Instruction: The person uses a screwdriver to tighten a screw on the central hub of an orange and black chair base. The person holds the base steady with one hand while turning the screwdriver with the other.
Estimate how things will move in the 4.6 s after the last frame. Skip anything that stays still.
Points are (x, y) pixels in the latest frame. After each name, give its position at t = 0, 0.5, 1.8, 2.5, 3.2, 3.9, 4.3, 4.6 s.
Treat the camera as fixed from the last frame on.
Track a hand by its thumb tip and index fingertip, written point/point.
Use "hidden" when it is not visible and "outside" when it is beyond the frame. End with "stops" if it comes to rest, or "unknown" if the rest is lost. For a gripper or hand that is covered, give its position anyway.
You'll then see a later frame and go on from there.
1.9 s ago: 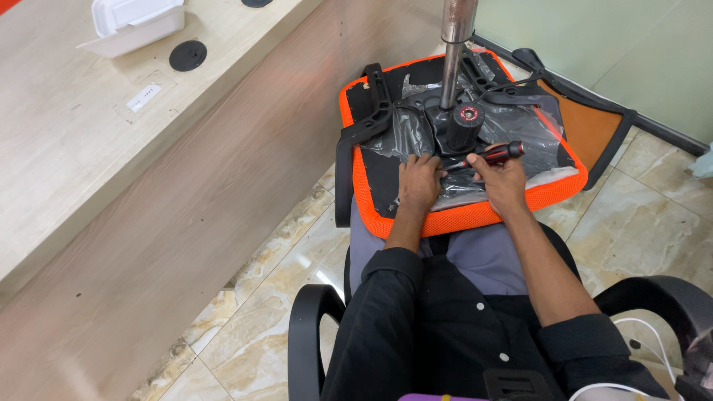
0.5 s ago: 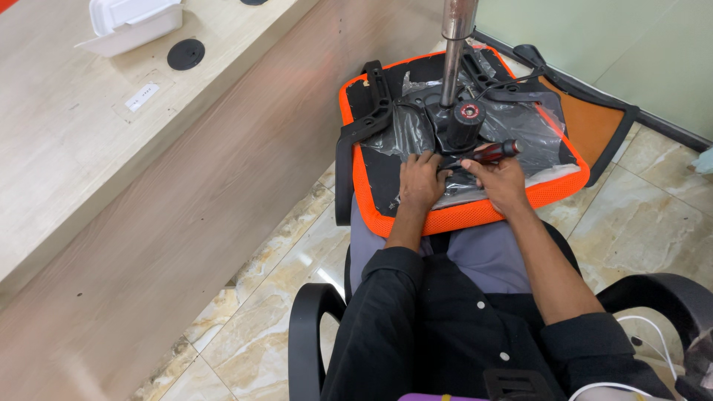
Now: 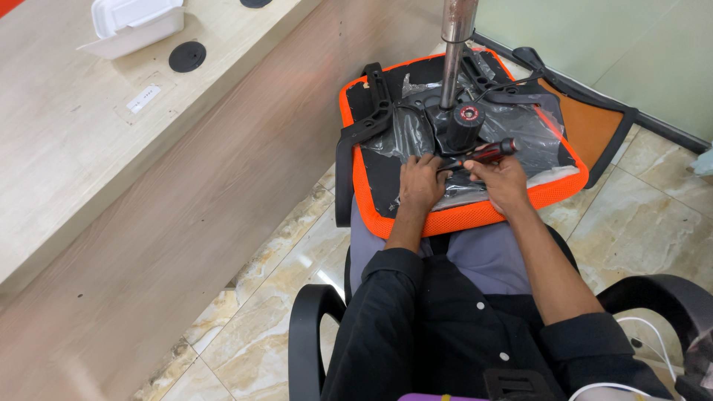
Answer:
right hand: (466, 162)/(471, 150) (473, 159)/(481, 148) (481, 162)/(489, 141) (468, 160)/(477, 149) (478, 159)/(484, 146) (472, 161)/(476, 151) (477, 164)/(480, 141) (476, 161)/(480, 145)

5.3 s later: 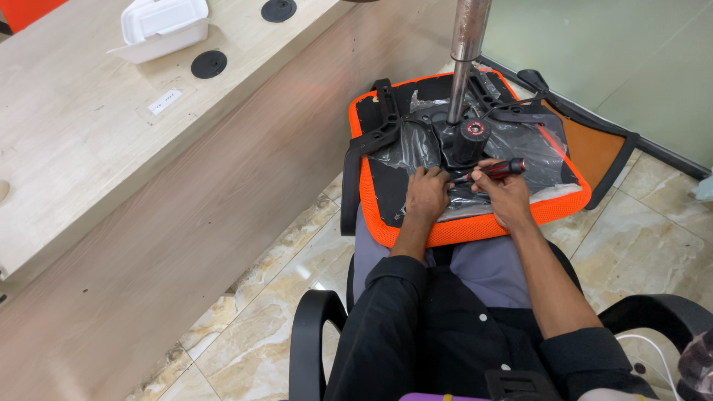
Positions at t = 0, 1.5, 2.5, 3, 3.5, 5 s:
right hand: (475, 173)/(480, 162) (485, 176)/(499, 155) (476, 173)/(488, 154) (471, 174)/(482, 174) (471, 176)/(475, 178) (474, 174)/(482, 167)

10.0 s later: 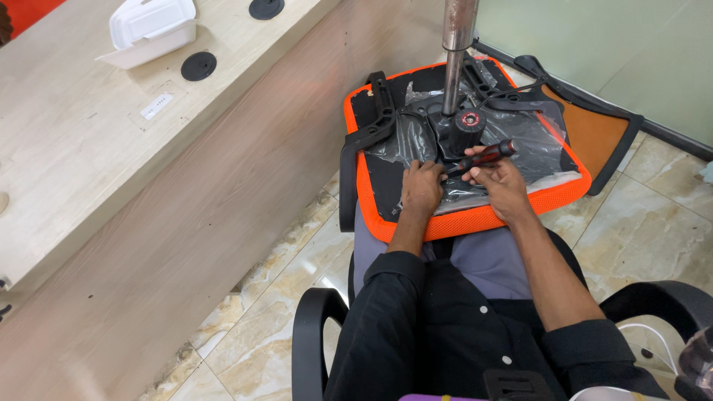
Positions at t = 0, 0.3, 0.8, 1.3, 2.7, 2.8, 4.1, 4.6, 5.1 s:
right hand: (475, 171)/(477, 153) (465, 163)/(471, 160) (465, 172)/(476, 165) (465, 168)/(472, 162) (462, 169)/(469, 162) (458, 173)/(463, 162) (469, 166)/(474, 152) (474, 167)/(478, 144) (480, 162)/(485, 148)

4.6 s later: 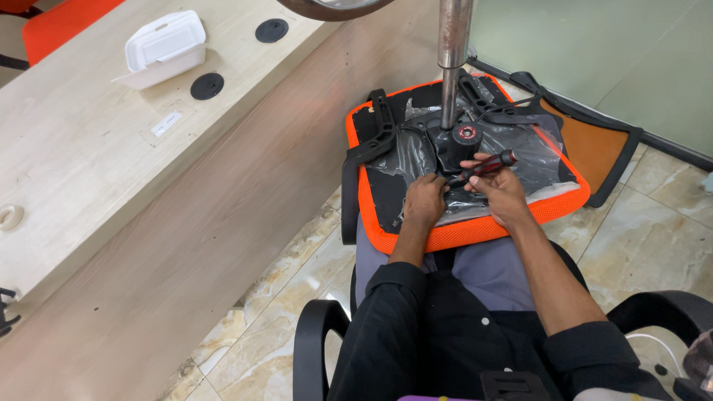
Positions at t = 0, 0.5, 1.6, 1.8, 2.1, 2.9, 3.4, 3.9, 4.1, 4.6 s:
right hand: (473, 179)/(476, 157) (479, 175)/(483, 161) (475, 176)/(479, 167) (474, 177)/(478, 167) (472, 183)/(477, 166) (467, 177)/(470, 172) (466, 185)/(471, 170) (477, 184)/(478, 166) (474, 175)/(478, 166) (466, 184)/(477, 177)

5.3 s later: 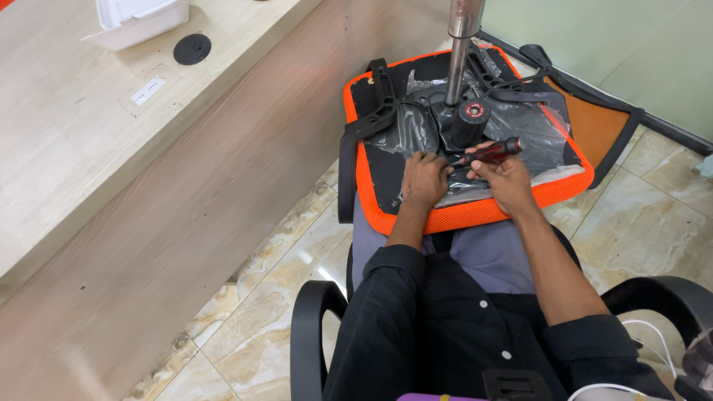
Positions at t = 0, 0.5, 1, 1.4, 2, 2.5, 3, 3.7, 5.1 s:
right hand: (475, 163)/(479, 150) (471, 164)/(480, 149) (469, 163)/(479, 153) (477, 156)/(485, 146) (477, 161)/(482, 147) (480, 168)/(489, 141) (481, 162)/(487, 146) (475, 161)/(486, 146) (479, 158)/(494, 135)

